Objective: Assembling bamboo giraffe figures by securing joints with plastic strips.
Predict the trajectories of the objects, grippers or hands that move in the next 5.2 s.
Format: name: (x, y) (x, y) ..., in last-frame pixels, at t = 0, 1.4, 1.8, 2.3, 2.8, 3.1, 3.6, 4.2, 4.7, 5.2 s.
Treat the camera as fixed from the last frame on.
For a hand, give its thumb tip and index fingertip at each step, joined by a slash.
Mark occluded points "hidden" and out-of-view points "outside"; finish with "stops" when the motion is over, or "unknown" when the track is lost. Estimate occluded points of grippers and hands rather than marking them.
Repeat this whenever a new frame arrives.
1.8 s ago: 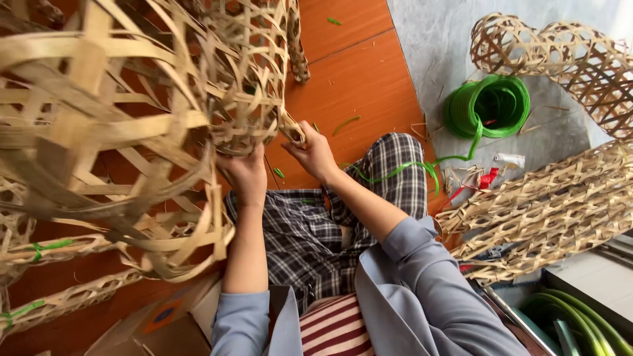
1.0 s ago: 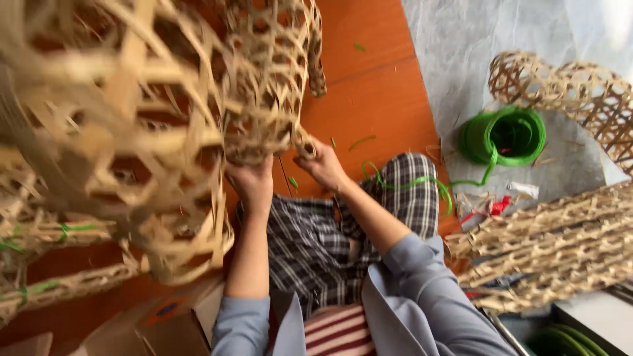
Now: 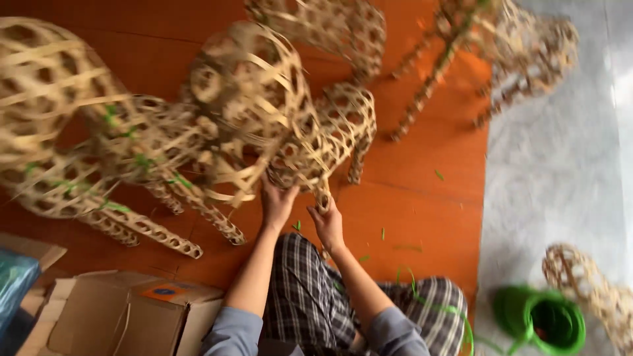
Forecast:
woven bamboo giraffe body: (321, 138) (369, 208) (371, 203) (370, 199) (370, 199) (374, 206) (379, 205) (371, 205) (366, 202) (366, 198)
woven bamboo leg tube: (322, 196) (352, 247) (353, 240) (349, 228) (349, 229) (375, 289) (374, 280) (368, 277) (369, 276) (366, 271)
long green plastic strip: (435, 307) (435, 307) (435, 307) (435, 307) (435, 307) (461, 315) (447, 288) (422, 274) (415, 274) hidden
left hand: (296, 182)/(267, 161) (333, 229)/(331, 228) (338, 224)/(341, 234) (333, 218)/(335, 229) (345, 219)/(334, 230) (346, 229)/(336, 238) (349, 226)/(344, 242) (339, 244)/(337, 237) (342, 245)/(341, 234) (343, 242)/(341, 227)
right hand: (308, 204)/(318, 195) (346, 245)/(353, 254) (350, 235)/(352, 250) (347, 230)/(353, 238) (344, 230)/(348, 238) (396, 283)/(402, 283) (384, 232)/(382, 230) (382, 233)/(383, 229) (357, 230)/(355, 225) (354, 229)/(348, 226)

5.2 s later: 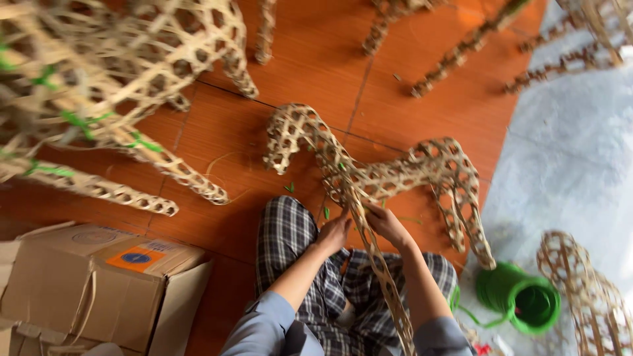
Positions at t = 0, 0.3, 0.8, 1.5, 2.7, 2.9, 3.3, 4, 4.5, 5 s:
woven bamboo giraffe body: (384, 178) (379, 179) (384, 185) (388, 186) (400, 196) (403, 196) (403, 197) (400, 191) (396, 197) (396, 196)
woven bamboo leg tube: (376, 259) (367, 238) (365, 242) (371, 251) (383, 269) (385, 273) (384, 279) (380, 274) stops
left hand: (353, 224)/(350, 206) (348, 224)/(345, 206) (347, 206)/(342, 233) (347, 215)/(348, 215) (368, 225)/(369, 219) (367, 221)/(365, 218) (357, 217)/(362, 215) (342, 216)/(341, 223) (356, 208)/(357, 222) (358, 218)/(359, 217)
right hand: (366, 212)/(359, 205) (365, 203)/(360, 200) (359, 209)/(359, 217) (358, 210)/(354, 212) (360, 218)/(361, 216) (364, 216)/(372, 220) (373, 216)/(369, 214) (376, 213)/(366, 199) (372, 211)/(363, 214) (356, 222)/(353, 225)

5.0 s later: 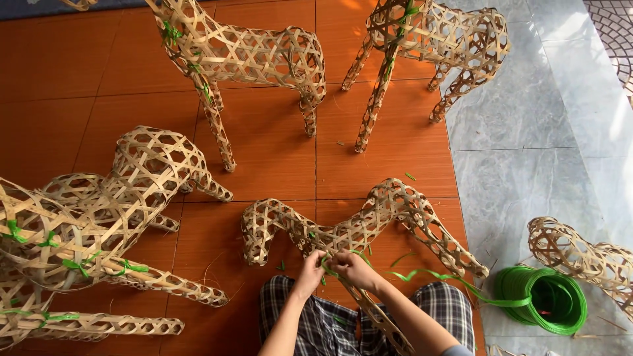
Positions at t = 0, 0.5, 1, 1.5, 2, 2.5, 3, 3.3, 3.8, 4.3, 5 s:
woven bamboo leg tube: (369, 305) (368, 308) (366, 307) (370, 314) (358, 310) (355, 314) (356, 309) (382, 330) (390, 316) (405, 324) (413, 323)
long green plastic strip: (415, 274) (410, 283) (408, 284) (411, 290) (410, 291) (404, 297) (418, 285) (408, 267) (411, 279) (405, 271) (404, 282)
left hand: (333, 262)/(334, 262) (334, 264)/(333, 272) (328, 260)/(330, 257) (330, 270)/(318, 248) (329, 270)/(325, 248) (326, 275)/(322, 253) (331, 272)/(327, 260) (356, 281)/(356, 262) (376, 277)/(377, 282) (421, 303)/(415, 300) (426, 310)/(427, 305)
right hand: (329, 266)/(328, 270) (342, 247)/(322, 238) (328, 269)/(324, 266) (328, 266)/(321, 262) (329, 272)/(331, 272) (335, 259)/(341, 259) (343, 252)/(346, 242) (429, 272)/(426, 263) (495, 320)/(494, 318) outside outside

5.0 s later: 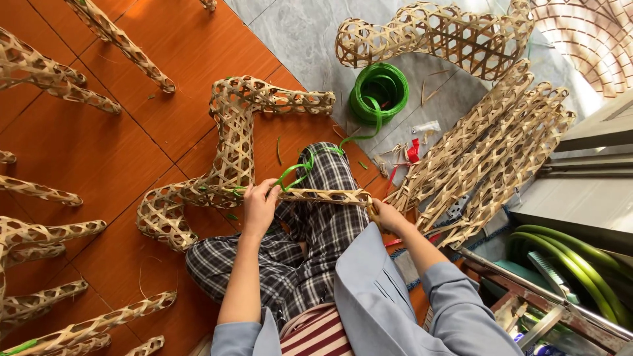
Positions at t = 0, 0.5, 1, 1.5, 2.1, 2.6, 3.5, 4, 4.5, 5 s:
woven bamboo leg tube: (312, 196) (313, 198) (314, 197) (304, 200) (304, 200) (304, 200) (285, 205) (298, 205) (291, 204) (291, 204)
long green plastic strip: (297, 170) (296, 175) (305, 176) (295, 170) (285, 172) (285, 172) (281, 161) (417, 154) outside (442, 170)
brass-handled scissors: (373, 211) (390, 161) (384, 153) (365, 159) (376, 162) (372, 201) (373, 201) (373, 202) (373, 202) (371, 192)
short green plastic strip: hidden hidden hidden hidden hidden hidden hidden hidden (185, 179) (173, 166)
left hand: (279, 186)/(281, 181) (279, 192)/(279, 187) (281, 187)/(263, 168) (346, 136)/(338, 126) (350, 141)/(348, 129) (224, 235)/(225, 231) (243, 204)/(239, 193) (242, 198)/(239, 197) (201, 196)/(191, 188) (193, 220)/(187, 213)
right hand: (367, 220)/(367, 203) (367, 162)/(390, 162) (362, 155)/(373, 155) (352, 173)/(365, 160) (370, 162)/(362, 168) (367, 181)/(370, 176) (280, 153)/(286, 160) unknown

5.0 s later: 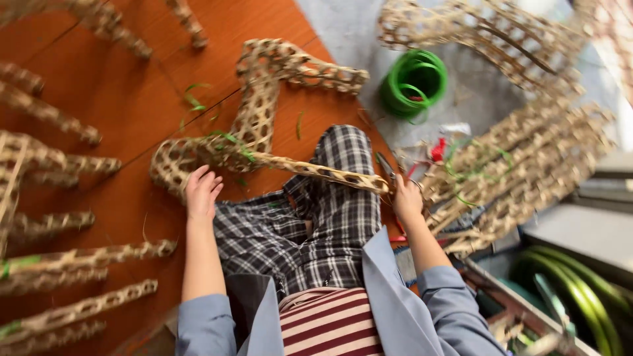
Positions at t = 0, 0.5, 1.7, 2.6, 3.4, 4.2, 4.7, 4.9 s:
woven bamboo giraffe body: (254, 119) (254, 119) (254, 119) (252, 126) (196, 120) (225, 129) stops
woven bamboo leg tube: (316, 171) (316, 171) (316, 171) (305, 169) (211, 200) (224, 208) (243, 214) (246, 223)
brass-handled scissors: (396, 180) (386, 158) (397, 168) stops
short green plastic strip: (203, 114) (212, 143) (235, 150) (319, 120) (218, 180) (213, 145) (217, 179) (204, 185)
left hand: (214, 172)/(207, 165) (243, 148)/(242, 148) (248, 158)/(256, 157) (202, 159)/(208, 165) (135, 164)/(131, 164) (169, 159)/(169, 157) (184, 158)/(183, 155) (179, 164)/(185, 160)
right hand: (400, 191)/(399, 173) (376, 172)/(385, 156) (341, 155)/(340, 143) (297, 166)/(290, 157) (211, 187)/(183, 162) (183, 154)/(189, 168) (207, 194)/(190, 154) (205, 199)/(185, 152)

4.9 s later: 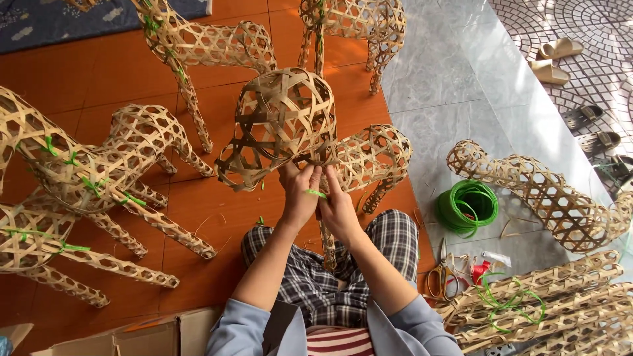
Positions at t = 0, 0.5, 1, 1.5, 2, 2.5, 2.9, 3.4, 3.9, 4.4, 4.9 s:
woven bamboo giraffe body: (346, 160) (344, 166) (343, 165) (331, 160) (340, 159) (342, 158) (341, 157) (332, 155) (336, 157) (336, 161) (334, 162)
woven bamboo leg tube: (326, 235) (323, 228) (322, 224) (318, 221) (321, 222) (323, 221) (324, 226) (320, 225) (322, 232) (315, 235) (314, 234)
short green plastic strip: (315, 193) (322, 195) (338, 184) (329, 149) (325, 157) (336, 211) (352, 209) (346, 211) (331, 222) (306, 210) (297, 216)
left hand: (319, 168)/(319, 169) (311, 170)/(312, 164) (315, 168)/(313, 169) (319, 168)/(319, 170) (322, 168)/(323, 173) (318, 170)/(319, 172) (314, 165)/(310, 162) (308, 174)/(309, 182) (321, 171)/(322, 177) stops
right hand: (323, 196)/(329, 162) (318, 201)/(317, 165) (338, 180)/(332, 180) (331, 152)/(335, 160) (320, 161)/(320, 164) (320, 161)/(322, 171) (326, 159)/(326, 166) (320, 163)/(323, 174) (328, 176)/(323, 154) (335, 177)/(313, 156) (329, 173)/(322, 171)

